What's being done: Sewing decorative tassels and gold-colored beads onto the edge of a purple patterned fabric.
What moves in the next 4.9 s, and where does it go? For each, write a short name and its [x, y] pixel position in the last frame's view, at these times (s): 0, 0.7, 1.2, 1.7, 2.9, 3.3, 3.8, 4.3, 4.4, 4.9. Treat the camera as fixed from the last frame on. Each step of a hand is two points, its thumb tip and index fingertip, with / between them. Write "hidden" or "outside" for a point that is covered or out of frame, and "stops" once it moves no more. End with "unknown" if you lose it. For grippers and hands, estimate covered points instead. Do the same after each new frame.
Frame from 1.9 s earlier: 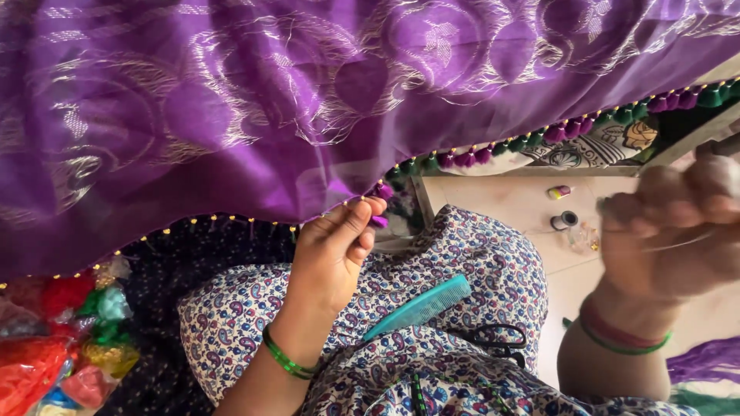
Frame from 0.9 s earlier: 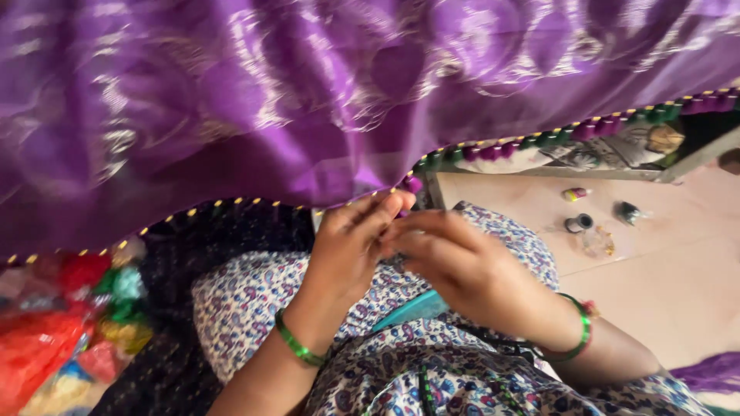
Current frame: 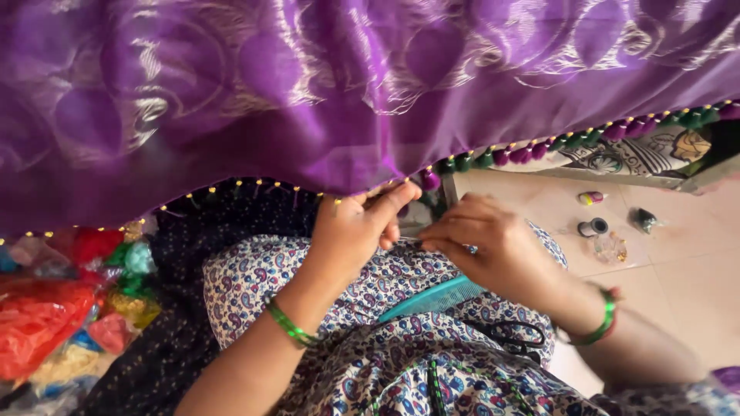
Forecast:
purple tassel thread bundle: [401, 211] [386, 201] [376, 193] [362, 204] [402, 217] [374, 206] [376, 197] [401, 195] stops
purple patterned fabric: [347, 81] [324, 70] [322, 86] [330, 70] [333, 76] [338, 73] [340, 59] [356, 65] [353, 66] [350, 67]
left hand: [412, 189]/[416, 189] [390, 187]/[392, 176] [389, 189]/[387, 184] [386, 195]/[382, 183] [406, 210]/[407, 199] [396, 205]/[391, 196] [395, 194]/[390, 188] [397, 189]/[390, 188] [395, 185]/[390, 187] [395, 196]/[387, 193]
right hand: [435, 239]/[431, 227] [379, 171]/[365, 159] [392, 174]/[385, 148] [431, 208]/[400, 196] [426, 209]/[423, 185] [426, 199]/[402, 192] [402, 183]/[408, 173] [418, 185]/[412, 183] stops

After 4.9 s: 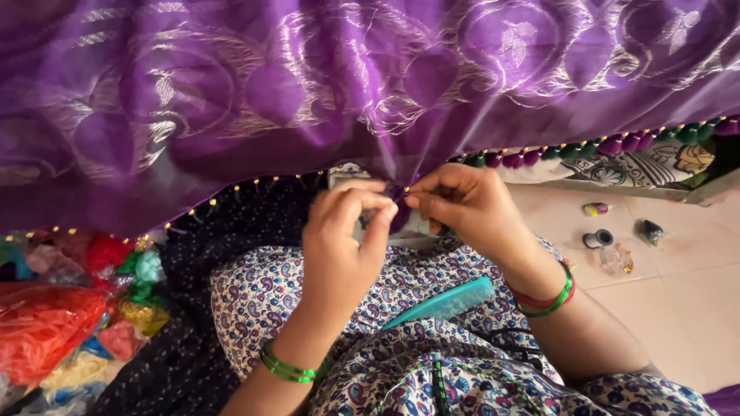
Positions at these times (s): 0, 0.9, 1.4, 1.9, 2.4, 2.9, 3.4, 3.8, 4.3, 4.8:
purple tassel thread bundle: [398, 210] [403, 206] [409, 210] [416, 213] [404, 208] [405, 210] [405, 203] [406, 198] [408, 201] [410, 210]
purple patterned fabric: [347, 84] [356, 92] [359, 93] [359, 93] [361, 91] [357, 83] [355, 84] [359, 84] stops
left hand: [392, 208]/[384, 205] [405, 220]/[409, 211] [402, 213]/[399, 205] [405, 229]/[406, 221] [421, 230]/[417, 215] [393, 207]/[386, 205] [389, 206]/[385, 209] [415, 218]/[416, 208] [400, 213]/[400, 210] [405, 221]/[398, 216]
right hand: [414, 201]/[410, 198] [440, 227]/[420, 211] [422, 222]/[406, 197] [433, 198]/[425, 194] [425, 222]/[421, 217] [428, 215]/[423, 209] [446, 209]/[430, 195] [436, 224]/[430, 213] [423, 217]/[413, 203] [432, 220]/[421, 198]

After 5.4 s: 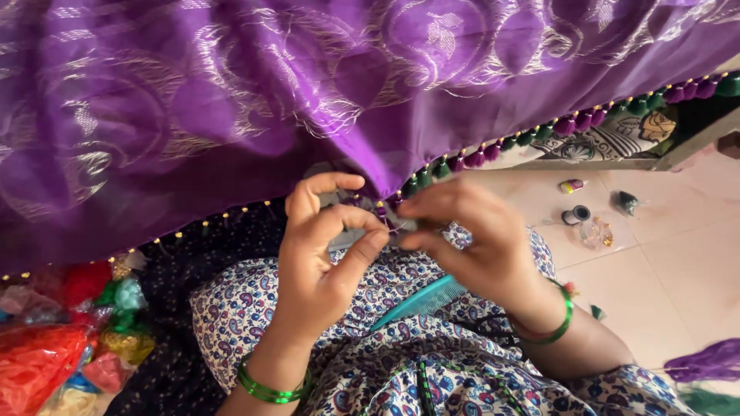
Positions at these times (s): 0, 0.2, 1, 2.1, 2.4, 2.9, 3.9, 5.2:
black-handled scissors: hidden hidden hidden [521, 346] [483, 280] [453, 255] [538, 239] [536, 198]
purple tassel thread bundle: [380, 215] [380, 220] [381, 212] [363, 198] [352, 197] [354, 209] [358, 229] [364, 219]
purple patterned fabric: [314, 95] [313, 96] [321, 92] [310, 119] [301, 111] [293, 119] [299, 111] [306, 103]
left hand: [385, 234]/[378, 231] [387, 243]/[381, 238] [374, 231]/[369, 231] [358, 203]/[351, 206] [347, 217]/[340, 224] [339, 225]/[335, 232] [391, 185]/[394, 176] [368, 178]/[381, 181]
right hand: [410, 230]/[413, 201] [396, 246]/[401, 230] [409, 233]/[408, 232] [540, 381]/[537, 368] [526, 350]/[526, 335] [498, 314]/[498, 303] [580, 292]/[571, 267] [585, 256]/[586, 220]

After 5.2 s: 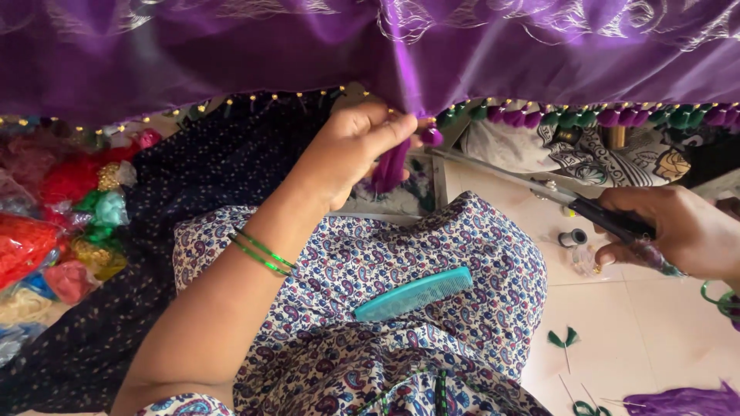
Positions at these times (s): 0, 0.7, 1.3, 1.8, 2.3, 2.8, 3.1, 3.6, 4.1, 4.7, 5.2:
black-handled scissors: [557, 196] [492, 167] [475, 157] [482, 167] [469, 322] hidden hidden hidden [516, 310] stops
purple tassel thread bundle: [392, 162] [395, 165] [396, 165] [391, 168] [375, 167] [396, 182] [409, 191] [436, 209] [474, 241] [464, 217] [451, 216]
purple patterned fabric: [353, 46] [350, 48] [351, 46] [367, 38] [367, 38] [367, 38] [367, 38] [367, 38] [367, 38] [372, 43] [374, 44]
left hand: [409, 117]/[418, 129] [396, 150]/[409, 150] [396, 152]/[410, 152] [388, 149]/[398, 149] [366, 145]/[381, 146] [384, 166]/[396, 157] [396, 189]/[392, 187] [437, 230]/[432, 225] [329, 103]/[336, 101] [390, 144]/[390, 141] [374, 148]/[377, 145]
right hand: [592, 262]/[600, 230] [519, 230]/[542, 188] [501, 227]/[529, 178] [505, 230]/[538, 199] [503, 343]/[486, 325] [421, 181]/[408, 180] [446, 172]/[447, 165] [450, 196]/[450, 191] [492, 210]/[493, 205] [483, 194]/[482, 190] [456, 196]/[456, 186]

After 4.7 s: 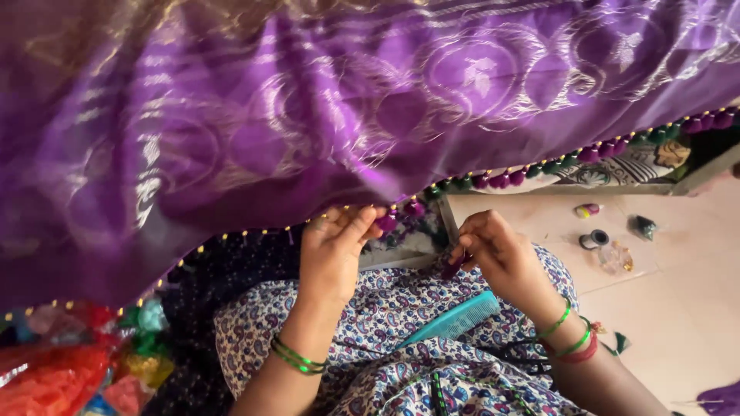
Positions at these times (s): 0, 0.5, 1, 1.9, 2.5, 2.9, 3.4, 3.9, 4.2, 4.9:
purple tassel thread bundle: [454, 265] [440, 269] hidden hidden hidden hidden hidden hidden [398, 237] [412, 252]
purple patterned fabric: [338, 113] [340, 114] [335, 131] [327, 142] [329, 144] [329, 144] [330, 148] [337, 144] [335, 141] [337, 138]
sewing needle: hidden hidden hidden hidden hidden hidden [377, 265] [388, 255] [395, 249] [412, 234]
left hand: [368, 215]/[368, 211] [355, 221]/[356, 218] [367, 244]/[367, 237] [375, 261]/[377, 258] [375, 264]/[382, 261] [378, 266]/[383, 262] [382, 266]/[378, 259] [376, 267]/[371, 262] [375, 262]/[371, 260] [389, 245]/[400, 236]
right hand: [467, 239]/[466, 235] [441, 248]/[439, 239] [404, 256]/[391, 243] [416, 239]/[391, 232] [412, 238]/[391, 230] [411, 244]/[388, 235] [406, 243]/[406, 237] [395, 265]/[375, 255] [415, 245]/[413, 252] [422, 233]/[422, 223]

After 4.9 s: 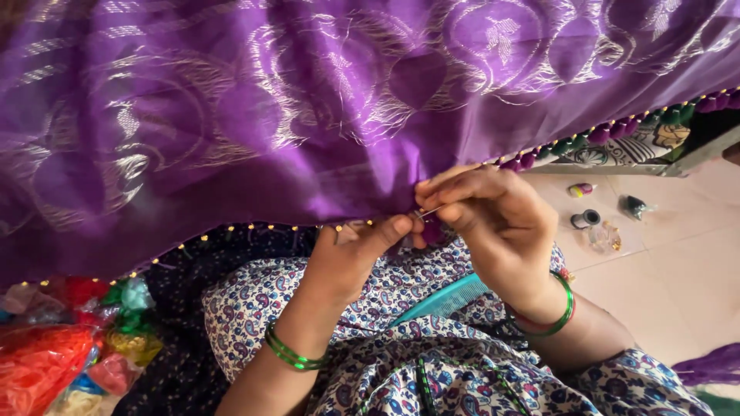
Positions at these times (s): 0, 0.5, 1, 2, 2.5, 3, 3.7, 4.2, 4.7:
purple tassel thread bundle: [431, 229] [426, 217] [420, 205] [407, 239] [397, 234] [414, 201] [412, 215] [399, 219] [393, 211]
purple patterned fabric: [341, 113] [340, 122] [338, 121] [322, 135] [331, 123] [324, 107] stops
sewing needle: [431, 210] [423, 201] [433, 175] [405, 244] [394, 270] hidden hidden hidden hidden
left hand: [403, 223]/[414, 214] [404, 207]/[419, 217] [402, 208]/[416, 221] [393, 240]/[404, 229] [389, 231]/[404, 222] [395, 213]/[398, 207] [387, 217]/[399, 212] [386, 223]/[392, 219] [383, 218]/[381, 208]
right hand: [442, 209]/[442, 198] [437, 184]/[453, 185] [460, 149]/[478, 144] [486, 268]/[462, 269] [402, 212]/[393, 212] [407, 221]/[409, 208] [394, 234]/[377, 246] outside/[526, 20] unknown

